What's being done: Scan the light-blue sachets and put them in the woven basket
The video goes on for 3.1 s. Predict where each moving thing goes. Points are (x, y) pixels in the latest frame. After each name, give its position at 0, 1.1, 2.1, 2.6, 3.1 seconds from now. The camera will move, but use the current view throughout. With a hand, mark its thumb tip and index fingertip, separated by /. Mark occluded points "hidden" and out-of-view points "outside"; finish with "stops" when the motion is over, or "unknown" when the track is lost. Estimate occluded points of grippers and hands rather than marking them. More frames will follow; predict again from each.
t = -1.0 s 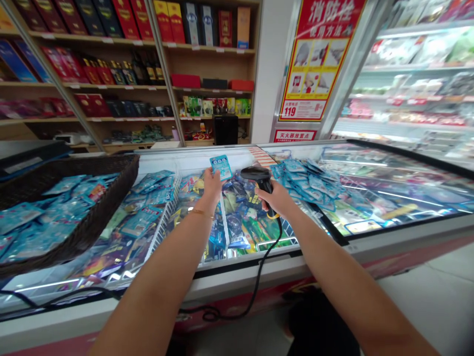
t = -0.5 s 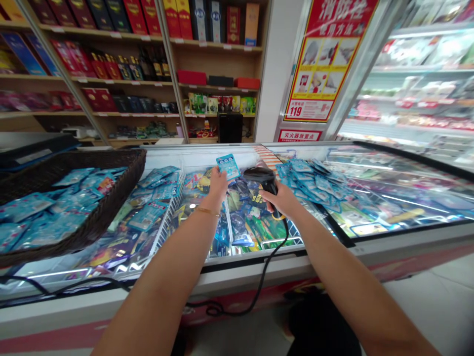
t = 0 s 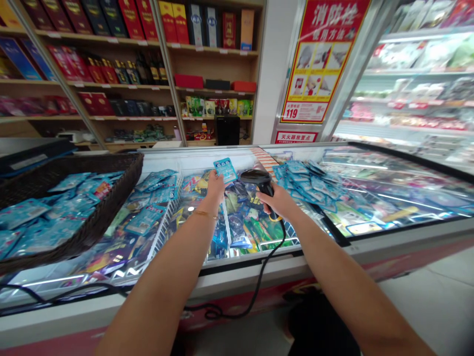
black corded barcode scanner: (262, 184) (383, 175) (268, 176) stops
left hand: (226, 174)/(222, 170) (305, 161)/(300, 161) (160, 179)/(151, 173) (166, 180)/(151, 173) unknown
right hand: (256, 195)/(261, 192) (363, 177)/(369, 180) (257, 181)/(264, 180) (258, 186)/(265, 184) (259, 186)/(266, 185)

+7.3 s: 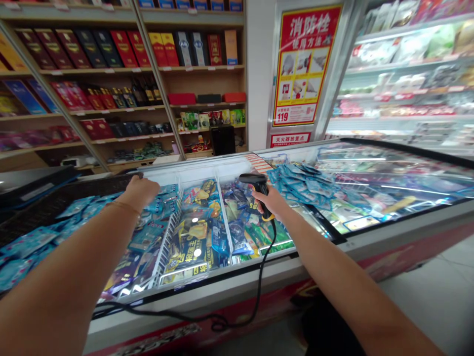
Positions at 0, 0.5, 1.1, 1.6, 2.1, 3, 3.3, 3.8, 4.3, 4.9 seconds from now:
black corded barcode scanner: (259, 187) (258, 186) (252, 192) (252, 192) (259, 187) (347, 174) (304, 174) (258, 184) (267, 187) (258, 189)
right hand: (249, 193)/(256, 193) (249, 194)/(256, 193) (246, 202)/(251, 201) (246, 203)/(250, 201) (252, 197)/(258, 197) (331, 178)/(336, 179) (290, 180)/(296, 180) (248, 190)/(257, 190) (256, 193)/(263, 193) (253, 202)/(259, 200)

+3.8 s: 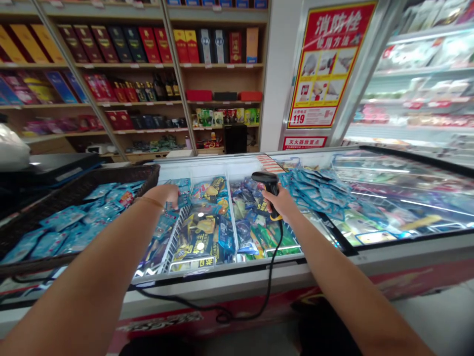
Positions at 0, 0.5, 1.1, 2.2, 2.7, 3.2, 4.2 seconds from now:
black corded barcode scanner: (270, 186) (279, 189) (270, 190) (310, 185) (370, 184) (310, 179) (270, 188)
light-blue sachet: hidden hidden (234, 176) (248, 173) (308, 170) hidden hidden
right hand: (260, 191)/(268, 191) (267, 195)/(274, 195) (264, 202)/(270, 201) (298, 192)/(303, 192) (352, 186)/(358, 188) (297, 184)/(304, 184) (260, 193)/(267, 193)

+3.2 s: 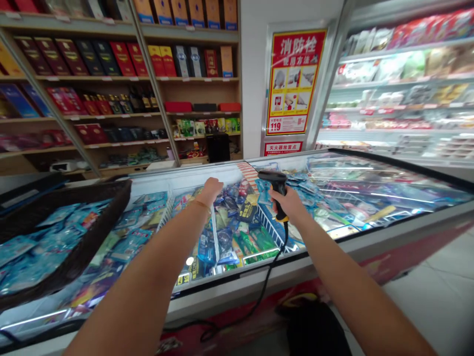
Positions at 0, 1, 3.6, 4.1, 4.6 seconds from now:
black corded barcode scanner: (278, 185) (244, 196) (283, 186) (332, 186) (275, 186)
light-blue sachet: hidden hidden (228, 176) (285, 175) hidden
right hand: (266, 190)/(273, 190) (234, 202)/(242, 201) (273, 194)/(279, 193) (318, 191)/(323, 192) (264, 192)/(271, 192)

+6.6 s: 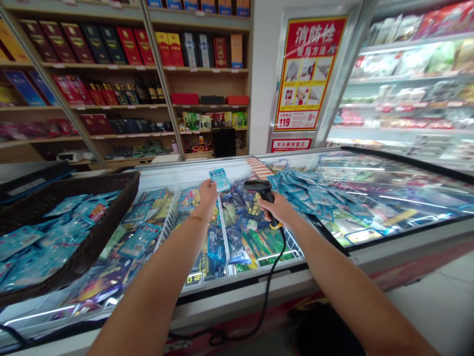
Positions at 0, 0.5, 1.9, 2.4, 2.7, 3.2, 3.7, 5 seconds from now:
black corded barcode scanner: (264, 193) (261, 194) (369, 185) (348, 183) (312, 184) (250, 192) (253, 194) (250, 197)
light-blue sachet: (219, 180) (227, 182) (301, 165) hidden hidden hidden hidden hidden
light-blue sachet: hidden hidden hidden hidden hidden (155, 198) (202, 194) (212, 186)
left hand: (217, 182)/(218, 180) (223, 187)/(224, 182) (301, 169)/(296, 169) (289, 171)/(286, 165) unknown
right hand: (255, 201)/(262, 200) (253, 205)/(260, 204) (354, 186)/(360, 189) (333, 186)/(339, 188) (298, 187)/(305, 189) (240, 195)/(246, 195) (242, 199)/(249, 199) (242, 209)/(251, 207)

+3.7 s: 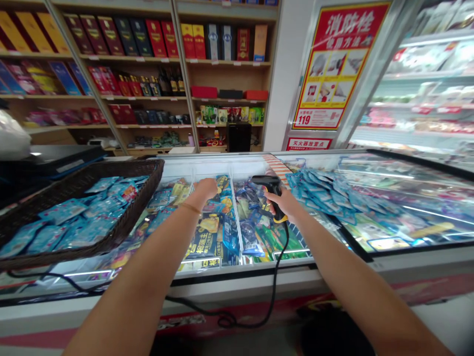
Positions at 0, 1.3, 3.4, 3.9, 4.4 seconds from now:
black corded barcode scanner: (273, 189) (270, 191) (299, 181) (283, 188) (283, 188)
light-blue sachet: (220, 185) (230, 178) hidden hidden hidden
light-blue sachet: hidden hidden hidden (218, 186) (230, 184)
left hand: (222, 189)/(221, 188) (228, 183)/(223, 179) (207, 182)/(201, 177) (218, 185)/(211, 183) (232, 193)/(227, 185)
right hand: (262, 193)/(267, 193) (261, 202)/(270, 201) (286, 186)/(294, 188) (275, 197)/(281, 197) (274, 198)/(282, 198)

